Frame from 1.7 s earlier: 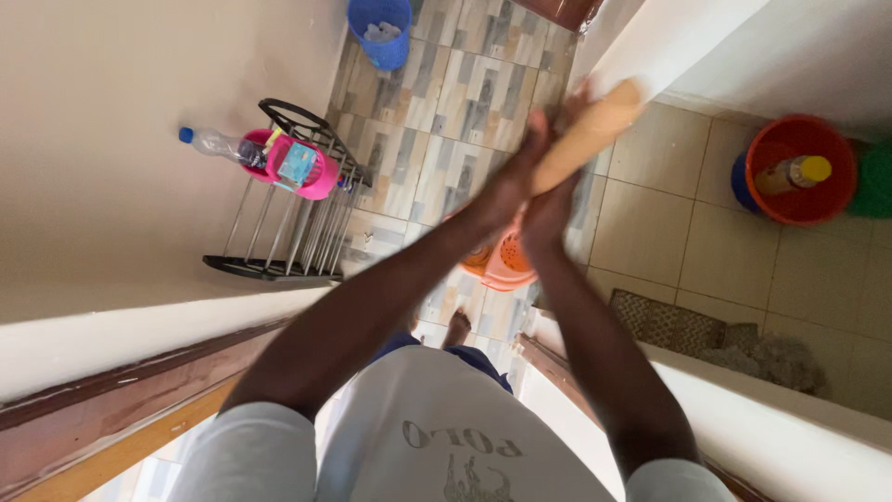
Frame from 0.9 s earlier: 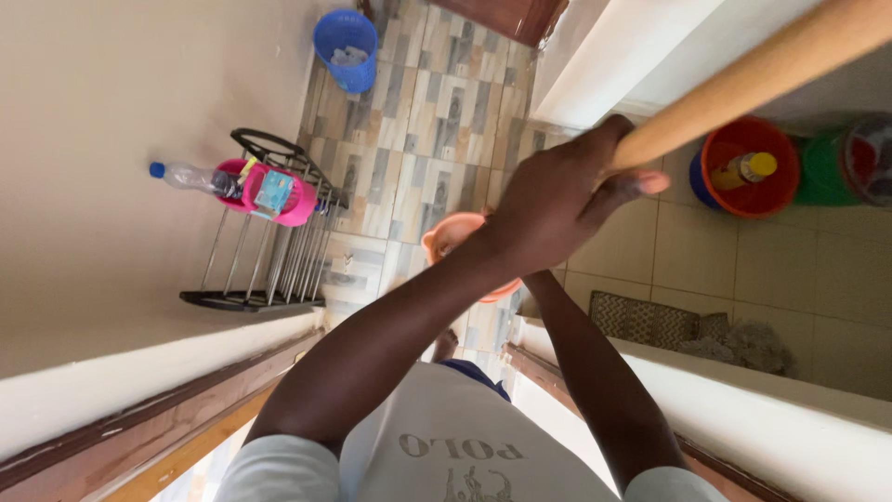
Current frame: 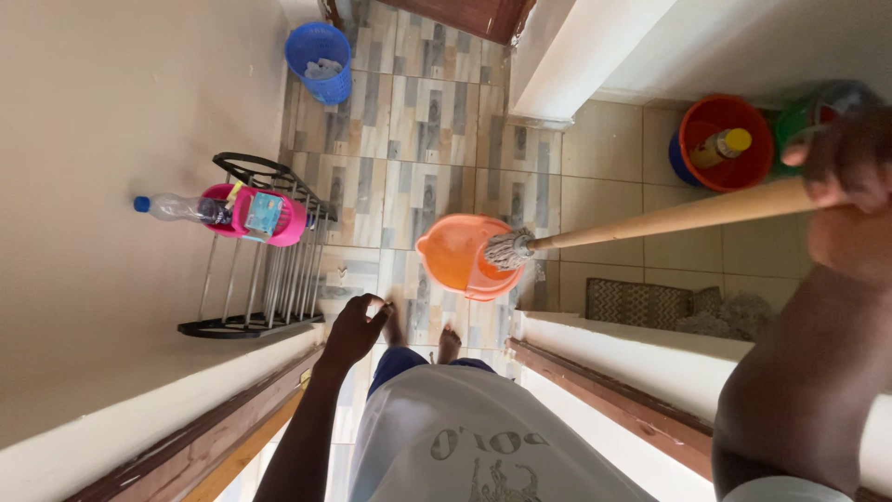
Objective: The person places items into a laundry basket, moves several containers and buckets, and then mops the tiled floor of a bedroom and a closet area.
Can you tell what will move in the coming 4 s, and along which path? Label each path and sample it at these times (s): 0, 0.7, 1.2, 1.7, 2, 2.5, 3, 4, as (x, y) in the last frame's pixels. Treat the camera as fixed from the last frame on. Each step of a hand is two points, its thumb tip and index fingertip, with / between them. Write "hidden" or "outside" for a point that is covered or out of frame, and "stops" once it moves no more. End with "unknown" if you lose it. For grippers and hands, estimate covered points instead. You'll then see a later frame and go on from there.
wooden-handled string mop: (641, 224) (667, 245) (688, 279) (681, 302) (678, 288) (659, 303) (631, 284) (622, 267)
left hand: (387, 312)/(381, 302) (676, 282)/(657, 245) (670, 308)/(651, 294) (632, 325)/(636, 312) (621, 299)/(628, 292) (600, 317)/(610, 302) (602, 310)/(606, 302) (593, 296)/(596, 283)
right hand: (889, 153)/(832, 186) (727, 222)/(717, 241) (808, 272)/(792, 259) (873, 344)/(830, 342) outside/(863, 308) (865, 277)/(865, 275) (725, 294)/(693, 275) (723, 228)/(726, 224)

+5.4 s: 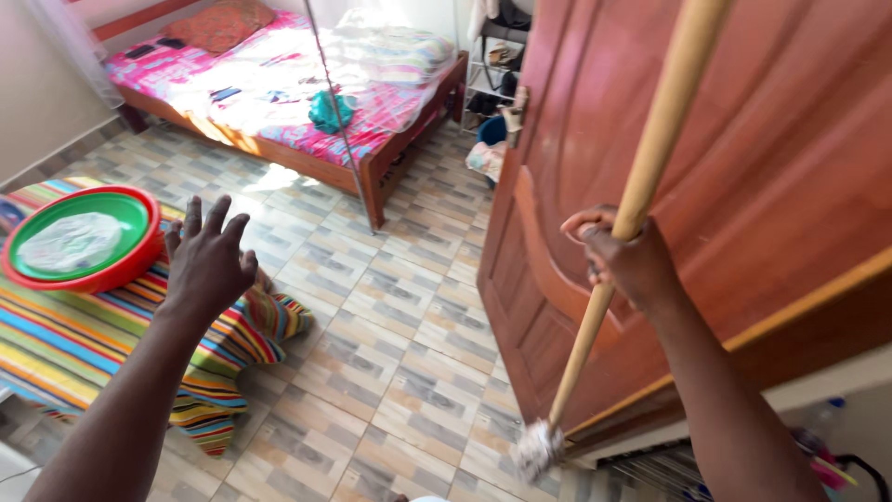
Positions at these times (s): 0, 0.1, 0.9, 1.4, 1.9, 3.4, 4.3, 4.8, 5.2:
wooden-handled string mop: (602, 300) (563, 258) (446, 50) (480, 19) (568, 21) (710, 86) (731, 85) (740, 51) (739, 54)
left hand: (254, 255)/(248, 216) (227, 238)/(220, 199) (226, 162)/(213, 132) (327, 56)/(333, 40) (436, 17)/(446, 7) (703, 63)/(707, 68) (722, 71)/(717, 66) (785, 24)/(772, 27) (776, 1)/(765, 12)
right hand: (584, 232)/(570, 234) (557, 201)/(543, 202) (425, 64)/(418, 63) (465, 27)/(460, 26) (551, 26)/(545, 25) (688, 118)/(697, 114) (700, 110)/(707, 109) (707, 82)/(713, 84) (700, 94)/(702, 93)

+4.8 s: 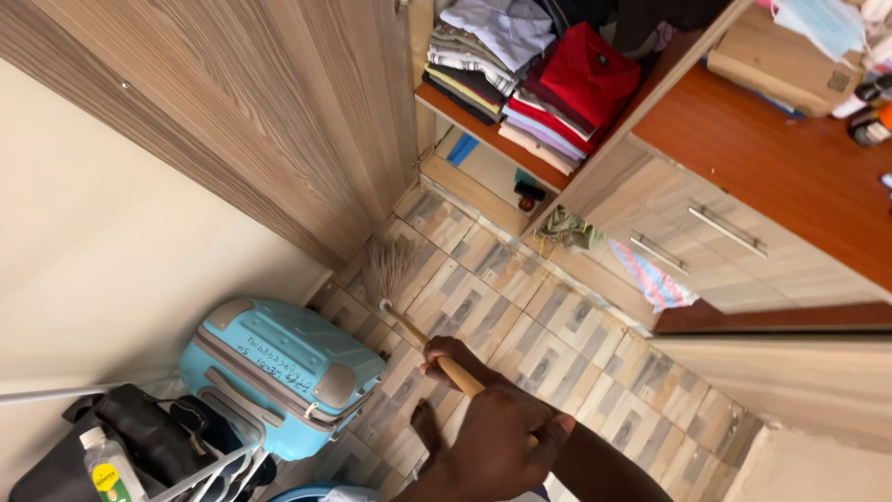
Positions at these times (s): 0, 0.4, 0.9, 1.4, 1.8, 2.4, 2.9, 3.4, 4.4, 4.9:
wooden-handled string mop: (429, 349) (412, 316) (446, 252) (511, 300) (497, 292) (417, 248) (417, 270) (408, 319) (537, 318) (466, 387)
left hand: (561, 421)/(537, 436) (434, 353)/(438, 370) (437, 296)/(452, 299) (461, 263)/(468, 281) (497, 309)/(486, 321) (442, 289)/(426, 306) (473, 308)/(463, 336) (444, 310)/(450, 349) (510, 274)/(503, 315) (453, 418)/(445, 468)
right hand: (420, 369)/(432, 361) (406, 341)/(407, 337) (427, 272)/(435, 268) (490, 309)/(495, 302) (478, 291)/(489, 298) (399, 259)/(407, 252) (407, 304)/(408, 288) (396, 349)/(399, 344) (507, 329)/(518, 326) (436, 371)/(448, 371)

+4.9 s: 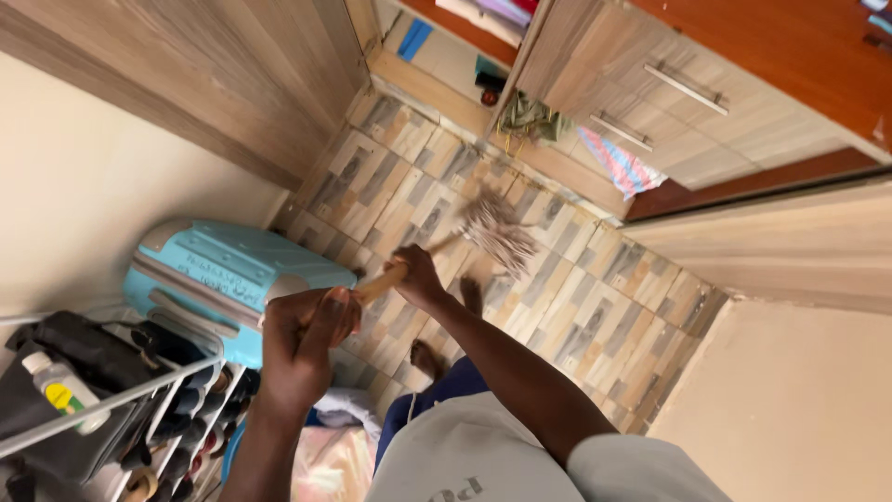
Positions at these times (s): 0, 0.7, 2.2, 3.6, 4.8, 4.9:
wooden-handled string mop: (399, 272) (422, 340) (590, 356) (702, 408) (733, 440) (716, 454)
left hand: (341, 287)/(340, 338) (347, 413)/(367, 451) (668, 490)/(628, 500) (730, 439)/(720, 453) outside outside
right hand: (385, 267)/(398, 267) (402, 337)/(402, 329) (526, 323)/(539, 328) (640, 376)/(650, 381) (682, 392)/(684, 397) (668, 403)/(669, 409)

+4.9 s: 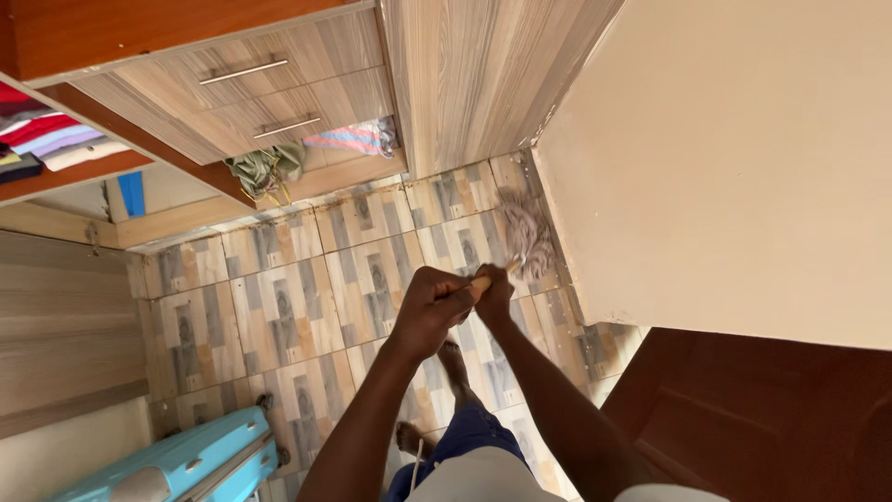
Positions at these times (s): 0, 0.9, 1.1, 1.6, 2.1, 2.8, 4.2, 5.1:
wooden-handled string mop: (482, 284) (287, 429) (273, 458) (388, 323) (473, 294) outside (410, 403) (457, 497)
left hand: (478, 293)/(464, 317) outside outside (295, 423)/(317, 404) (439, 324)/(450, 343) outside outside outside
right hand: (476, 273)/(479, 276) (289, 432)/(294, 422) (286, 469)/(282, 453) (389, 338)/(384, 330) (463, 286)/(471, 282) (330, 492)/(324, 478) (402, 400)/(399, 388) (431, 460)/(441, 452)

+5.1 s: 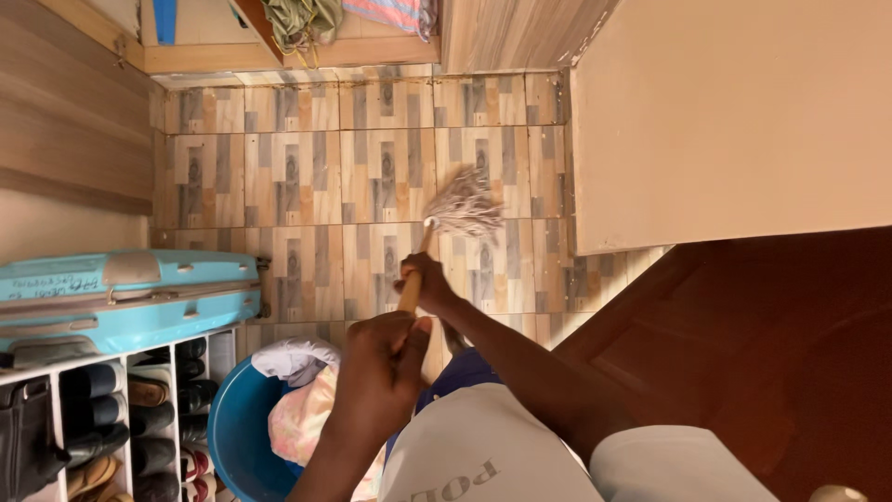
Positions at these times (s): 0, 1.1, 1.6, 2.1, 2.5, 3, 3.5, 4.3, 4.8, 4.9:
wooden-handled string mop: (414, 279) (460, 317) (655, 263) (678, 256) (679, 245) (654, 244) (682, 265) (677, 262) (680, 254) (680, 248)
left hand: (426, 318)/(402, 355) (464, 286)/(459, 338) (683, 362)/(672, 326) (541, 322)/(541, 315) (533, 316)/(535, 310) (514, 311)/(515, 306) (526, 309)/(528, 305) (529, 307)/(529, 301) (521, 308)/(522, 301) (520, 307)/(520, 300)
right hand: (398, 284)/(408, 278) (442, 318)/(443, 309) (624, 257)/(622, 265) (663, 238)/(659, 250) (664, 235)/(667, 242) (637, 241)/(632, 248) (664, 254)/(660, 262) (655, 252)/(651, 263) (651, 245)/(657, 256) (653, 240)/(659, 248)

